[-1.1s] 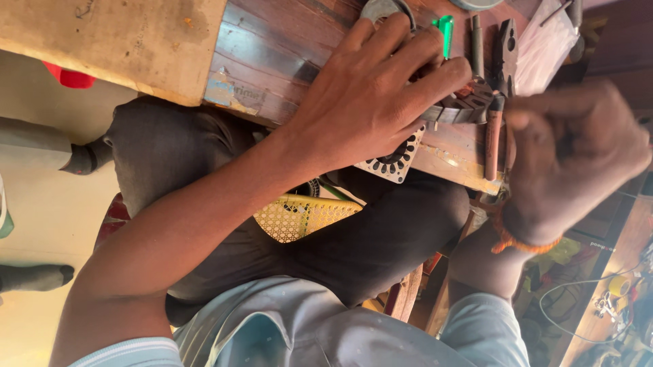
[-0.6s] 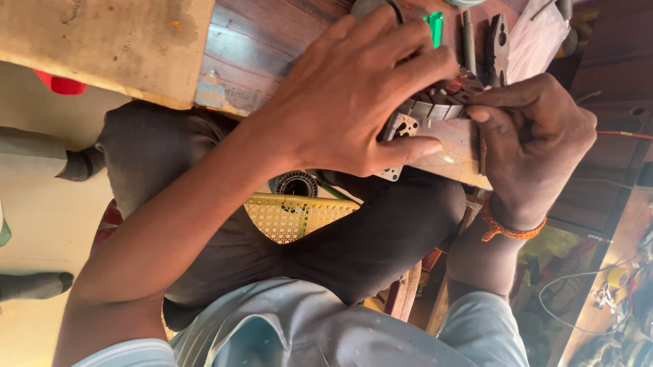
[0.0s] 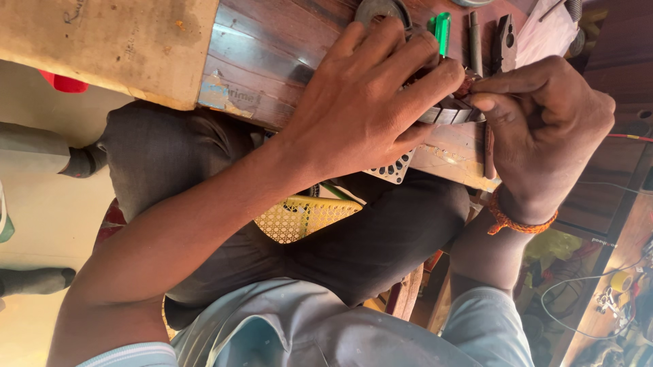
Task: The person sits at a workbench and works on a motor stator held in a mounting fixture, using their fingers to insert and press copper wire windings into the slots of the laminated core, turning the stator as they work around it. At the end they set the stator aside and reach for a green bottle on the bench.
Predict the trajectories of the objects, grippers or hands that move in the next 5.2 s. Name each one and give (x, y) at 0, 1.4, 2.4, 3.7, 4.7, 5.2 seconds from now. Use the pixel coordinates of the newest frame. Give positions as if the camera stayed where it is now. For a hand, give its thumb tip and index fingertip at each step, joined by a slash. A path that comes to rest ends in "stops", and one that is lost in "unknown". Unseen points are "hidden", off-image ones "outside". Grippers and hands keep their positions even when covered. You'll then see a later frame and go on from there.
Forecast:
round motor stator with copper windings: (447, 104) (438, 97) (432, 95) (447, 90) stops
left hand: (421, 124)/(450, 71) (437, 64)/(450, 59) (446, 78)/(453, 74) (417, 122)/(427, 76) (417, 110)/(431, 70) (465, 57)/(455, 26)
right hand: (481, 92)/(497, 93) (478, 56)/(496, 61) (397, 142)/(397, 139) (485, 104)/(496, 113) (505, 37)/(507, 44) (507, 6)/(508, 9)

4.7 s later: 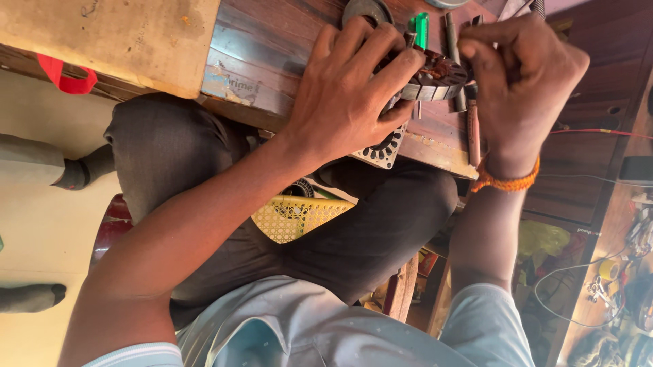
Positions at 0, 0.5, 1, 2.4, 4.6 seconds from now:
round motor stator with copper windings: (428, 76) (432, 83) (410, 84) (419, 78) (384, 54)
left hand: (402, 100)/(412, 59) (441, 50)/(432, 23) (417, 68)/(430, 63) (429, 98)/(415, 54) unknown
right hand: (475, 31)/(477, 37) (474, 4)/(476, 6) (406, 108)/(427, 106) (465, 34)/(470, 34) (408, 107)/(415, 106)

